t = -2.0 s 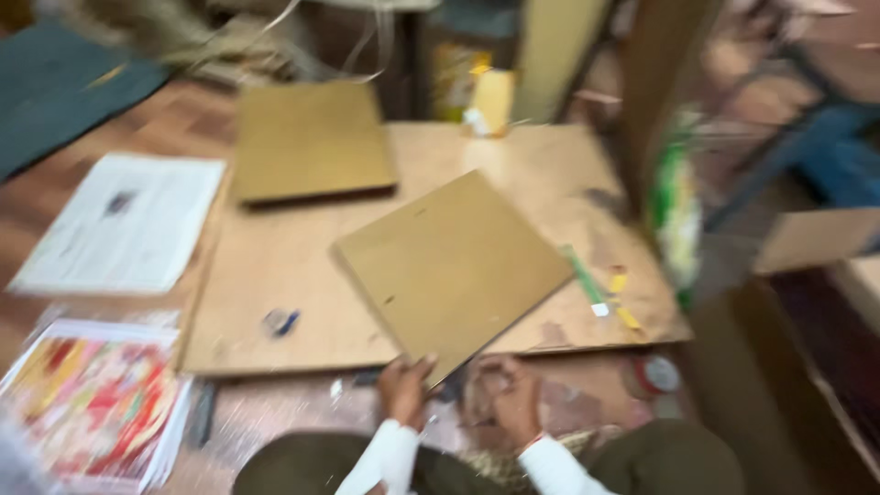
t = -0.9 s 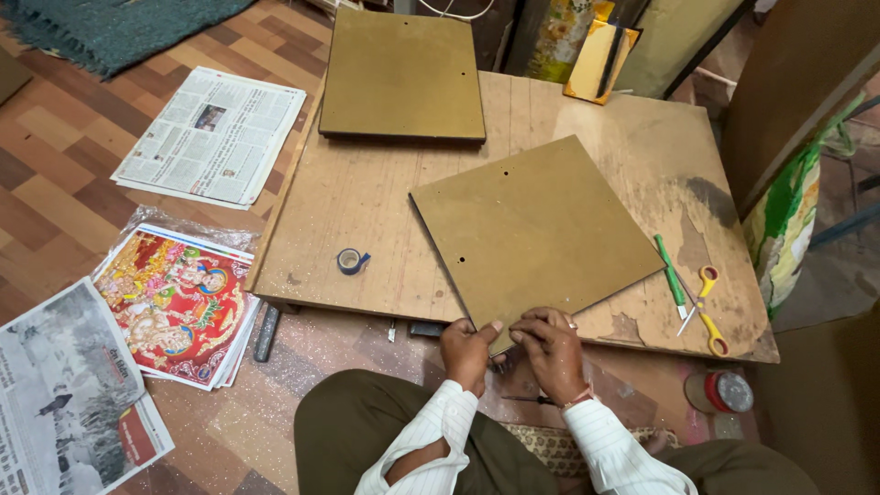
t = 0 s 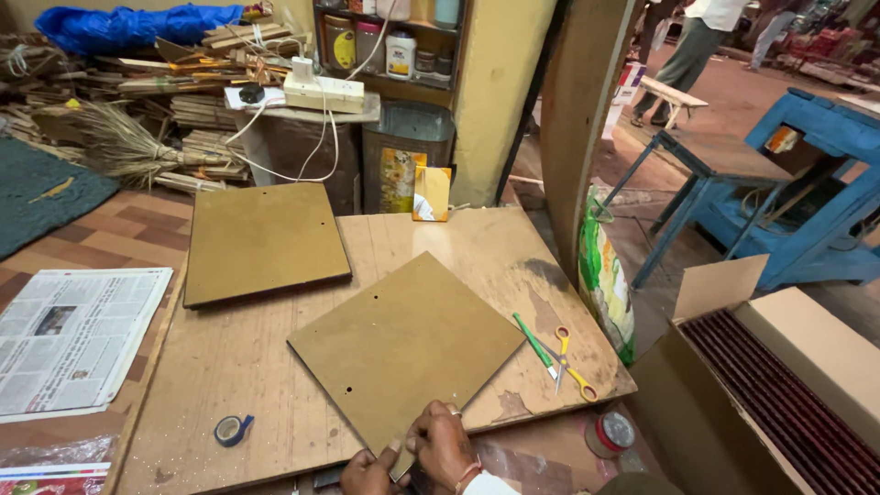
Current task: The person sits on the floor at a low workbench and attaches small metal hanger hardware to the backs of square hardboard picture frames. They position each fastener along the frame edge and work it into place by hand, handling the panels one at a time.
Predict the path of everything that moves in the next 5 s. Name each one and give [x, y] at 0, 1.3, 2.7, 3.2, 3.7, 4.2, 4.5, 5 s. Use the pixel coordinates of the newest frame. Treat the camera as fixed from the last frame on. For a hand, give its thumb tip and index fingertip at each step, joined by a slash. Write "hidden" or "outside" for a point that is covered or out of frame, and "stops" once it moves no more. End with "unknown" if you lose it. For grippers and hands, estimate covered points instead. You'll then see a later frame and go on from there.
black-handled screwdriver: outside outside outside [454, 444] [430, 446] [422, 450] stops
left hand: [397, 433]/[388, 451] [403, 436]/[395, 446] [402, 451]/[397, 452] [411, 452]/[400, 456] stops
right hand: [411, 441]/[414, 438] [419, 428]/[418, 422] outside [470, 449]/[479, 406] [440, 450]/[446, 411] [442, 451]/[438, 421] [442, 450]/[437, 417] [432, 444]/[432, 413]

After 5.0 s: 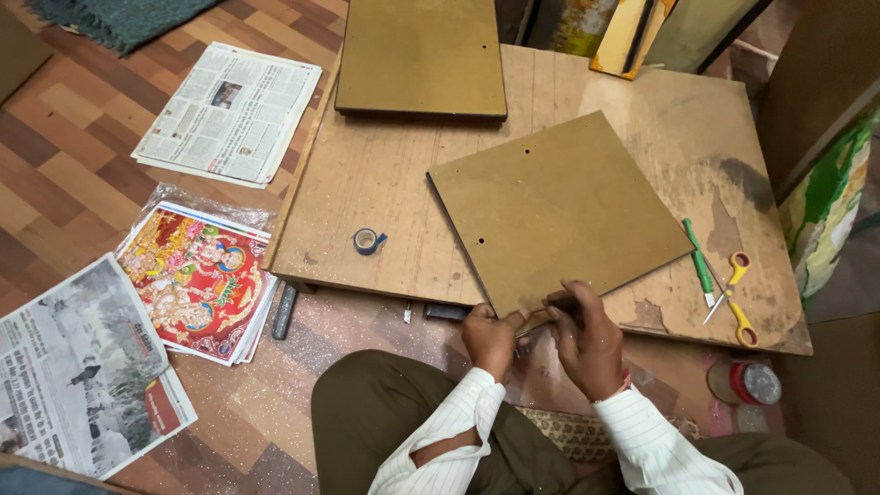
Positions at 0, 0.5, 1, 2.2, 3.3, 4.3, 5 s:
black-handled screwdriver: [555, 309] [550, 304] [550, 304] [549, 301] [551, 292] [550, 291] [566, 291]
right hand: [556, 310]/[568, 282] [548, 304]/[562, 265] [542, 305]/[555, 279] [541, 301]/[553, 260] [541, 291]/[551, 277] [535, 285]/[546, 271] [551, 287]/[571, 277]

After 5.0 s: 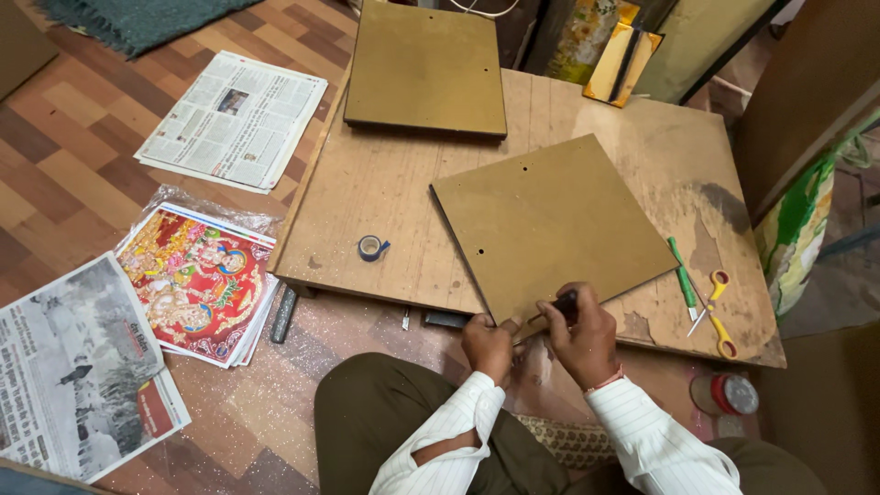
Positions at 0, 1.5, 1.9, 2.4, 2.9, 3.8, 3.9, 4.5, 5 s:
square brown hardboard picture frame: [551, 231] [516, 222] [531, 214] [524, 220] stops
black-handled screwdriver: [558, 305] hidden hidden hidden hidden hidden hidden [525, 319] hidden
left hand: [518, 318]/[509, 323] [519, 304]/[508, 288] [534, 302]/[520, 287] [532, 308]/[517, 297] [520, 296]/[513, 291] [519, 304]/[512, 298] [518, 305]/[511, 300] [510, 317]/[506, 309] [515, 319]/[508, 316]
right hand: [544, 301]/[563, 292] [526, 304]/[538, 277] [513, 294]/[527, 268] [511, 303]/[527, 277] [513, 308]/[517, 291] [520, 311]/[521, 295] [520, 308]/[525, 295] [531, 316]/[521, 295] [527, 304]/[532, 298]

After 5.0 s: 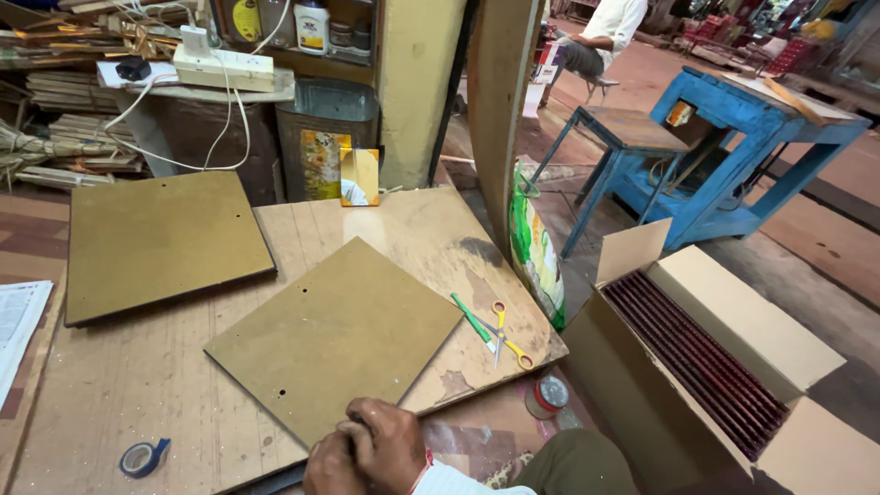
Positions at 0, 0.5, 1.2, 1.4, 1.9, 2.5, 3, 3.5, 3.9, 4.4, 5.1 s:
square brown hardboard picture frame: [334, 334] [335, 334] [335, 333] [336, 333] [336, 331] [338, 333] [344, 342] [360, 350] [359, 356] [386, 375] [336, 378]
black-handled screwdriver: hidden hidden hidden hidden hidden [362, 410] [408, 447] [434, 423] [463, 383] [419, 483] [462, 407]
left hand: [362, 434]/[354, 434] [360, 440]/[351, 431] [357, 438]/[351, 431] [356, 437]/[351, 432] [360, 434]/[351, 429] [352, 439]/[356, 419] [231, 371]/[211, 355] [249, 405]/[225, 397] [291, 462]/[271, 472] outside [309, 462]/[309, 470]
right hand: [349, 421]/[351, 412] [349, 426]/[348, 416] [357, 429]/[341, 413] [352, 426]/[347, 411] [347, 419]/[349, 402] [360, 417]/[359, 403] [386, 450]/[389, 442] [411, 426]/[423, 407] [449, 387]/[457, 372] [398, 476]/[409, 469] [435, 412]/[443, 412]

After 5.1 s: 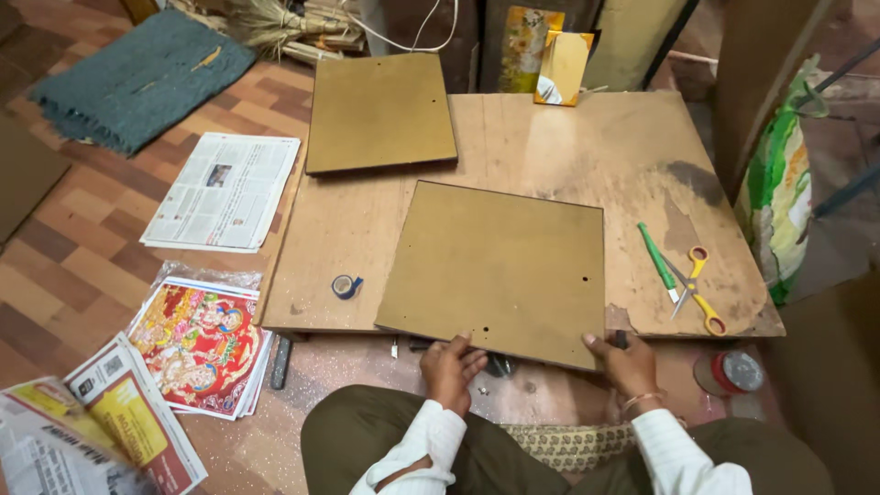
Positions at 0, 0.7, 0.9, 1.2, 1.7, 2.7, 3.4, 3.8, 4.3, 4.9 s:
square brown hardboard picture frame: [498, 272] [505, 265] [508, 267] [504, 261] stops
black-handled screwdriver: [619, 342] [602, 379] [573, 358] [563, 344] [504, 395] [567, 370] [560, 357] [568, 343] [531, 314] [545, 312]
left hand: [462, 334]/[460, 341] [481, 336]/[480, 341] [490, 339]/[491, 342] [490, 333]/[490, 336] [486, 332]/[489, 340] [497, 328]/[497, 332] [497, 326]/[497, 328] [499, 324]/[500, 326] stops
right hand: [588, 337]/[595, 340] [589, 343]/[597, 349] [545, 345]/[542, 348] [536, 340]/[538, 343] [503, 403]/[499, 388] [544, 362]/[541, 359] [537, 355]/[536, 352] [540, 346]/[538, 338] [515, 320]/[515, 313] [523, 319]/[519, 311]

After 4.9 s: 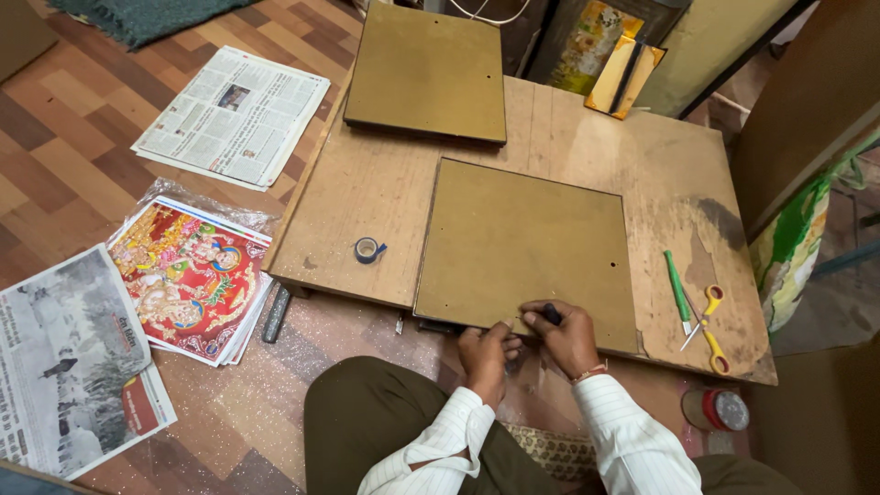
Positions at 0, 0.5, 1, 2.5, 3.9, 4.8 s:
black-handled screwdriver: [551, 315] [540, 316] [550, 316] [549, 313] [572, 314] [545, 324]
right hand: [528, 317]/[525, 309] [523, 319]/[524, 311] [530, 312]/[530, 307] [529, 318]/[528, 311] [571, 314]/[590, 284] [548, 334]/[564, 304]

